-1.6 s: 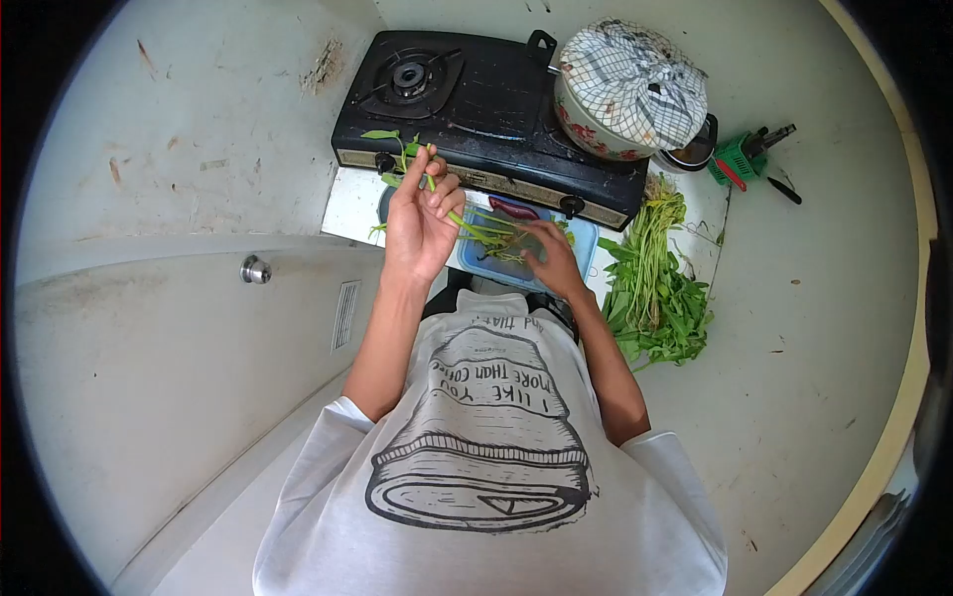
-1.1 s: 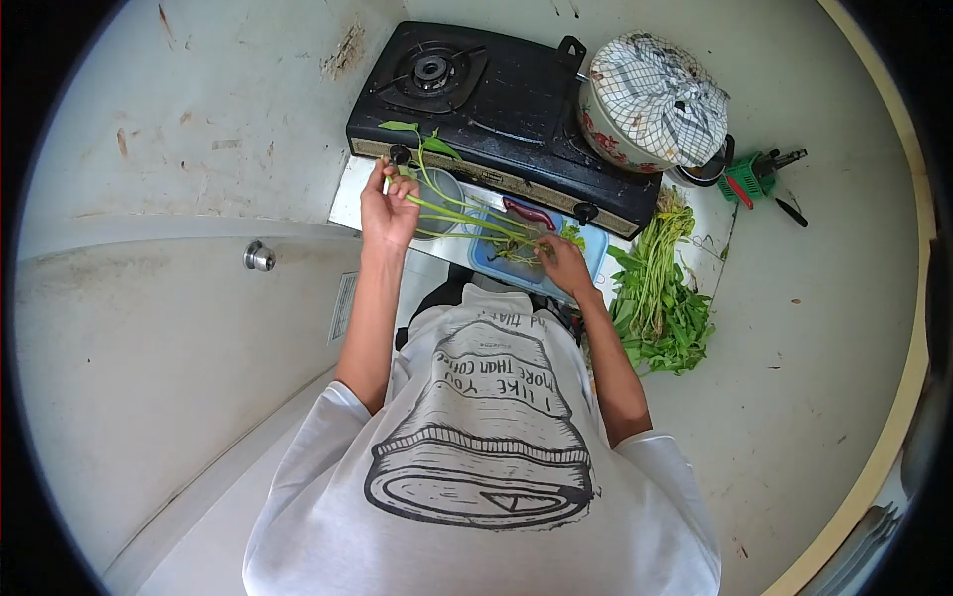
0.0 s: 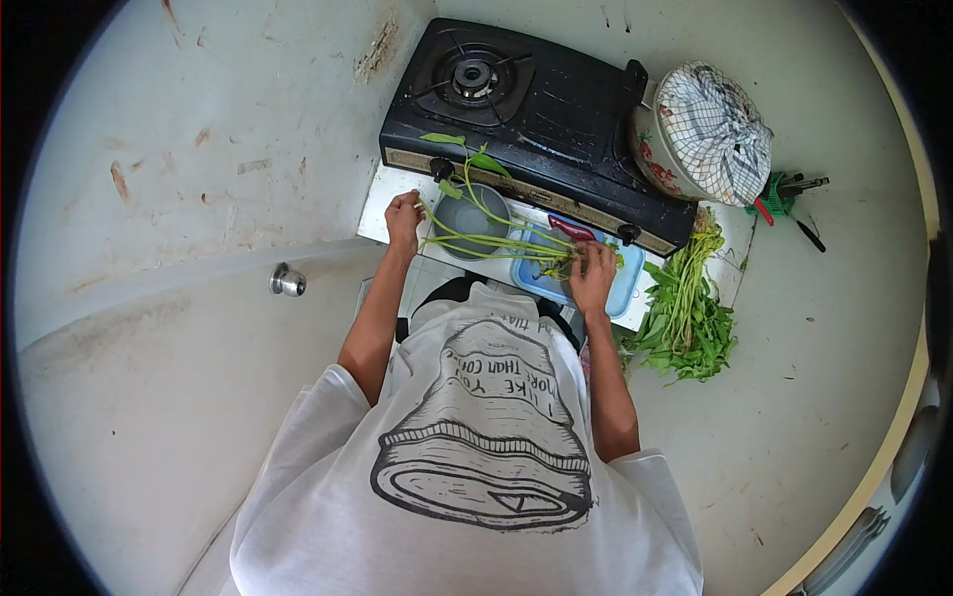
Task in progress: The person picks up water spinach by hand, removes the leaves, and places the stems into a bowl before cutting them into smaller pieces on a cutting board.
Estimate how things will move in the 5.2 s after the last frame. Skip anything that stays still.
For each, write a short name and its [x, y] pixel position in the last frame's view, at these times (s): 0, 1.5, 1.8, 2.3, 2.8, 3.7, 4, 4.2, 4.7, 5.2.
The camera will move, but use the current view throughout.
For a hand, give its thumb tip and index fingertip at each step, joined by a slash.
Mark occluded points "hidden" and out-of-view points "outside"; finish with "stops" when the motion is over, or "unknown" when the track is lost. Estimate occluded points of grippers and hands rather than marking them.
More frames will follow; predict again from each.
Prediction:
water spinach stalk: [485, 212] [586, 182] [645, 226] [686, 262] [688, 269] [623, 228] [628, 225] [642, 230] [650, 240] [629, 241]
left hand: [414, 196]/[417, 191] [592, 213]/[604, 200] [645, 249]/[651, 240] [677, 288]/[676, 282] [684, 285]/[685, 276] [627, 230]/[631, 221] [628, 241]/[633, 230] [637, 245]/[646, 243] [641, 252]/[646, 245] [616, 249]/[622, 240]
right hand: [578, 258]/[582, 244] [604, 229]/[601, 212] [660, 265]/[667, 251] [691, 291]/[690, 282] [691, 289]/[691, 282] [631, 275]/[631, 276] [635, 272]/[641, 269] [655, 262]/[649, 252] [662, 249]/[658, 242] [636, 261]/[641, 256]

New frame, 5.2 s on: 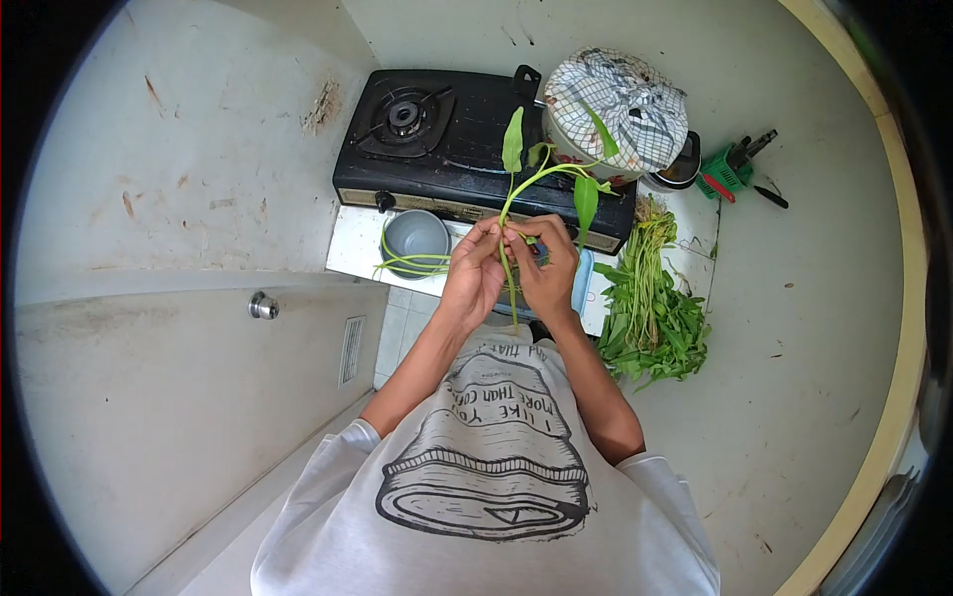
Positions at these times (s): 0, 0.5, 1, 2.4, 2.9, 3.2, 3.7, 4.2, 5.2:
water spinach stalk: [503, 218] [440, 206] [435, 219] [567, 243] [539, 214] [548, 224] [586, 245] [588, 248] [551, 226]
water spinach leaf: hidden hidden hidden [596, 304] [591, 277] [579, 267] hidden hidden [579, 263]
water spinach leaf: hidden hidden hidden [554, 185] [535, 157] [534, 172] [596, 239] [594, 274] [585, 274]
water spinach leaf: hidden hidden hidden [625, 186] [603, 154] [602, 164] [620, 177] [645, 207] [620, 193]
left hand: [495, 228]/[502, 220] [437, 212]/[440, 201] [431, 228]/[439, 218] [560, 246]/[569, 245] [534, 217]/[544, 210] [545, 232]/[553, 221] [575, 266]/[581, 248] [582, 246]/[592, 244] [549, 220]/[562, 221]
right hand: [512, 235]/[516, 228] [514, 272]/[520, 271] [512, 287]/[513, 282] [571, 278]/[576, 272] [580, 297]/[585, 299] [578, 289]/[583, 286] [602, 248]/[610, 225] [595, 271]/[596, 247] [584, 284]/[584, 289]

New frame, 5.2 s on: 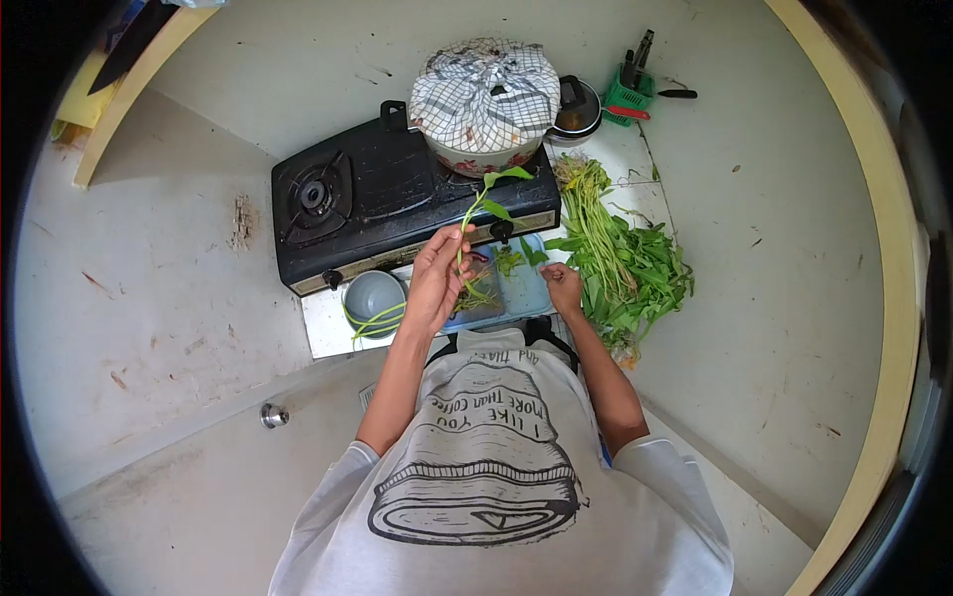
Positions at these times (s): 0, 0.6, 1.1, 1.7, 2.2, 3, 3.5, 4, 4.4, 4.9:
water spinach stalk: [462, 238] [459, 243] [505, 235] [513, 238] [496, 244] [466, 247] [505, 263] [525, 257] [515, 255] [488, 256]
water spinach leaf: [497, 210] [494, 215] [517, 234] [544, 257] [556, 275] [531, 258] hidden hidden hidden hidden
water spinach leaf: [509, 174] [485, 180] [546, 219] [485, 166] [473, 161] [498, 183] [547, 226] [572, 279] [567, 270] [538, 240]
left hand: [456, 234]/[471, 228] [455, 238]/[467, 235] [501, 242]/[507, 239] [504, 228]/[509, 228] [489, 224]/[494, 221] [457, 239]/[470, 230] [503, 261]/[506, 255] [522, 245]/[528, 241] [513, 247]/[524, 244] [489, 250]/[499, 250]
right hand: [540, 267]/[544, 271] [525, 272]/[528, 267] [518, 225]/[514, 221] [521, 244]/[524, 238] [539, 258]/[543, 256] [536, 276]/[543, 272] [523, 243]/[512, 232] [548, 261]/[548, 252] [568, 263]/[567, 262] [541, 263]/[540, 261]

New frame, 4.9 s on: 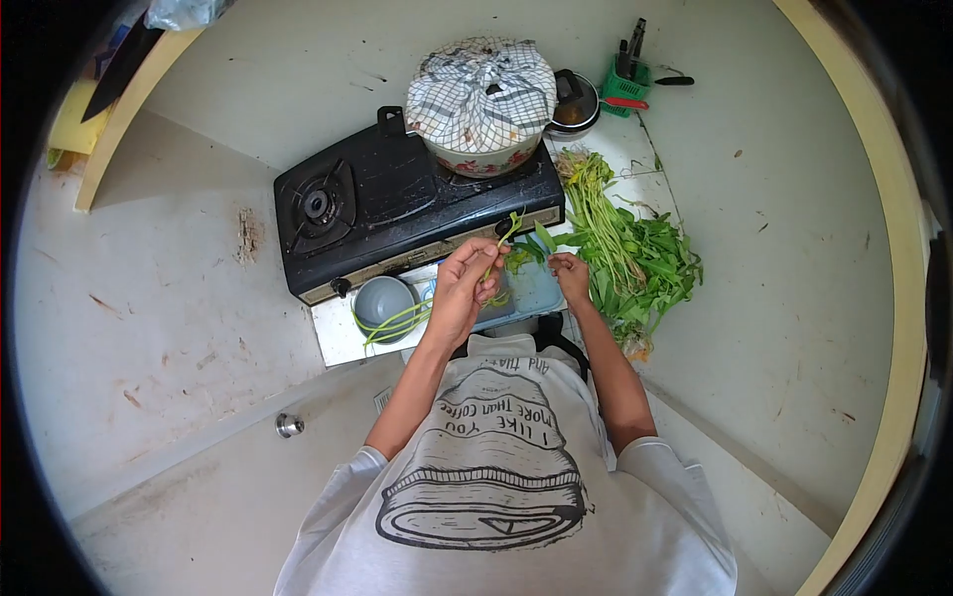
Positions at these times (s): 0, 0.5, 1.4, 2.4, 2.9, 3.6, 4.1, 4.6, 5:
water spinach stalk: [493, 256] [498, 249] [535, 249] [430, 254] [400, 300] [401, 301] [409, 309] stops
left hand: [493, 251]/[503, 249] [497, 252]/[505, 246] [532, 248]/[534, 249] [416, 242]/[430, 234] [371, 286]/[380, 275] [342, 324]/[345, 317] [354, 325]/[356, 322] [350, 319]/[344, 311] [352, 320]/[353, 318]
right hand: [548, 260]/[547, 258] [549, 270]/[550, 263] [552, 241]/[546, 237] [525, 267]/[526, 265] [528, 283]/[526, 273] [472, 293]/[469, 286] [471, 288]/[463, 282] [462, 293]/[457, 285] [454, 292]/[451, 284]

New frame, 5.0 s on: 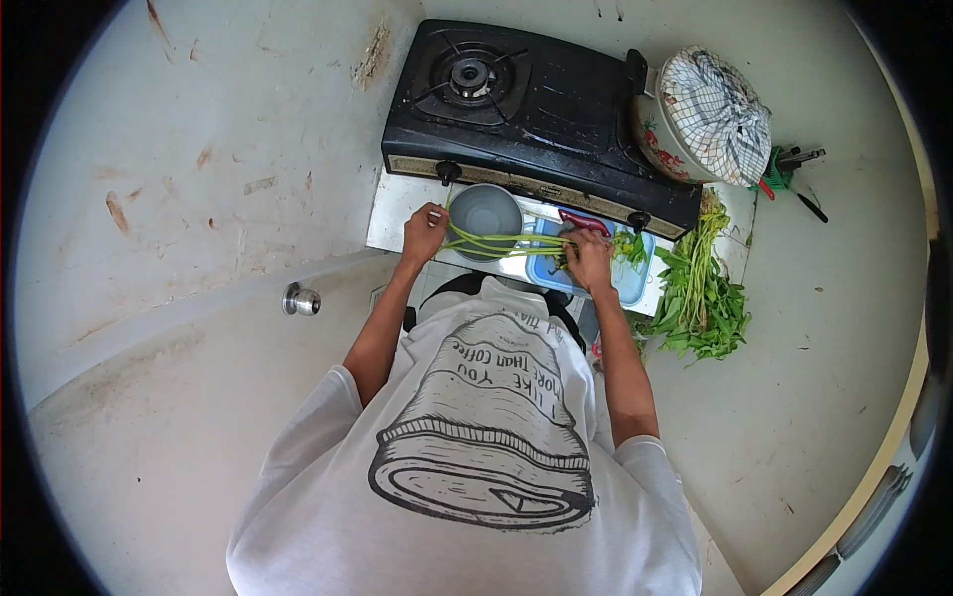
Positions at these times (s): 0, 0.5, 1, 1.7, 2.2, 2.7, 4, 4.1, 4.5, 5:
water spinach stalk: [506, 237] [503, 232] [515, 229] [513, 237] [512, 236] [530, 208] [554, 186] [547, 183] [513, 182] [509, 181]
bare water spinach stem: [503, 244] [503, 244] [503, 244] [503, 244] [510, 241] [528, 212] [547, 186] [541, 184] [502, 185] [496, 183]
left hand: [444, 214]/[445, 213] [441, 217]/[442, 217] [445, 209]/[447, 206] [442, 210]/[444, 208] [440, 212]/[443, 207] [437, 200]/[439, 196] [486, 243]/[497, 232] [494, 242]/[501, 226] [535, 204]/[542, 194] [528, 195]/[528, 185]
right hand: [567, 247]/[566, 237] [569, 246]/[566, 236] [589, 247]/[584, 235] [586, 254]/[581, 243] [591, 250]/[582, 242] [606, 237]/[603, 227] [609, 242]/[609, 232] [605, 242]/[605, 232] [573, 244]/[570, 233] [574, 250]/[569, 238]

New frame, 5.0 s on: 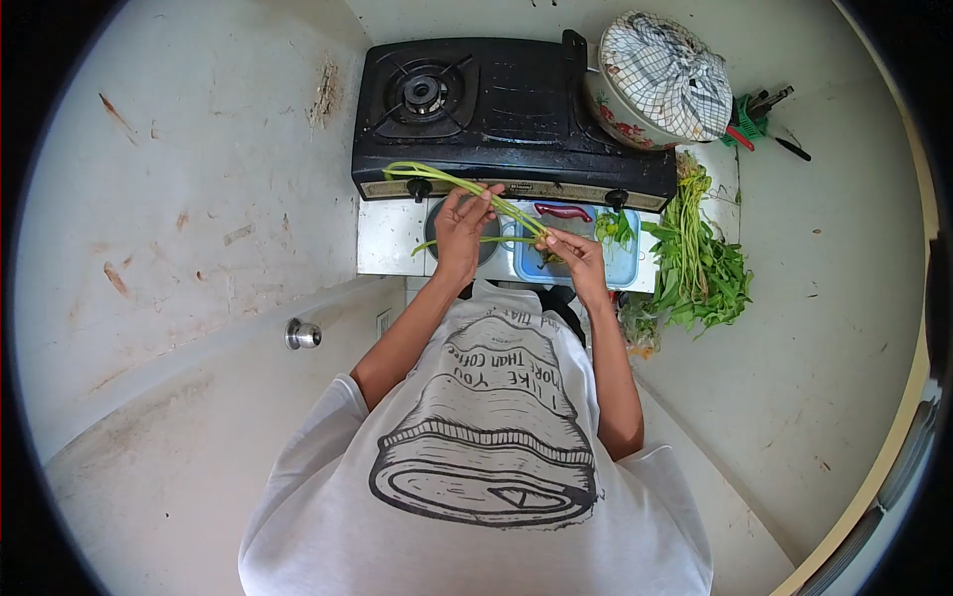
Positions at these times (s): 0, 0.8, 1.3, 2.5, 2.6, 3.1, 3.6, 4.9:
water spinach stalk: [469, 186] [481, 176] [471, 207] [475, 218] [477, 216] [478, 227] stops
bare water spinach stem: [469, 191] [481, 181] [471, 213] [476, 222] [477, 221] [480, 215] [478, 228] [478, 230]
left hand: [487, 195]/[486, 186] [499, 187]/[504, 177] [430, 182]/[425, 173] [406, 214]/[411, 217] [404, 210]/[411, 215] [407, 227]/[412, 230] [410, 240]/[415, 238] [414, 236]/[401, 232]
right hand: [548, 240]/[543, 229] [551, 251]/[544, 242] [557, 241]/[554, 233] [554, 228]/[551, 226] [556, 227]/[553, 225] [559, 224]/[558, 221] [562, 223]/[560, 218] [560, 234]/[557, 229]

